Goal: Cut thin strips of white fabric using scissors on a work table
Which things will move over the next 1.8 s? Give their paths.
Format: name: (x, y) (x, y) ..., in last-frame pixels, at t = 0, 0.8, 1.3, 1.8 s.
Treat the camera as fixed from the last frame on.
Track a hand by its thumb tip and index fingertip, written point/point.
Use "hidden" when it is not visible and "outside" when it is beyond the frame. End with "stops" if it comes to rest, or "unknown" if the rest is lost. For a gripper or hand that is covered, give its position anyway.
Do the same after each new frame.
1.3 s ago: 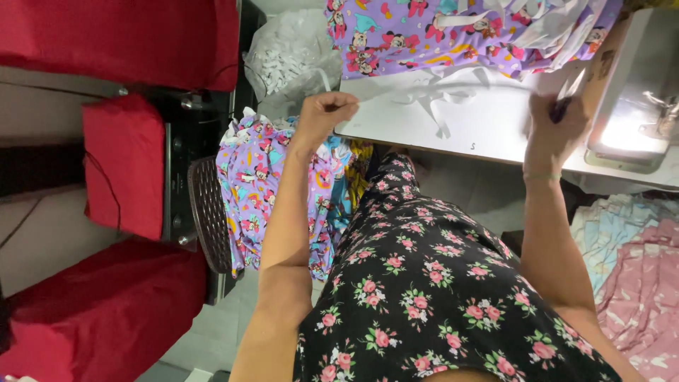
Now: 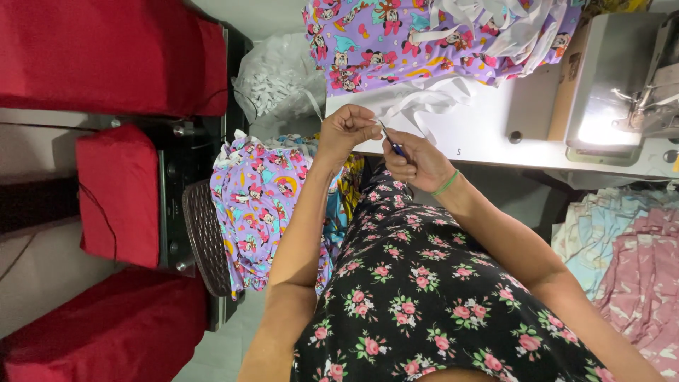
small dark-handled scissors: (394, 143) (544, 158) (473, 157) (470, 156)
long white fabric strip: (373, 120) (421, 178) (378, 152) (372, 154)
left hand: (382, 130)/(372, 115) (385, 190)/(391, 177) (324, 148)/(321, 145) (318, 148)/(316, 146)
right hand: (390, 133)/(384, 149) (510, 161)/(507, 159) (458, 159)/(458, 163) (456, 161)/(457, 164)

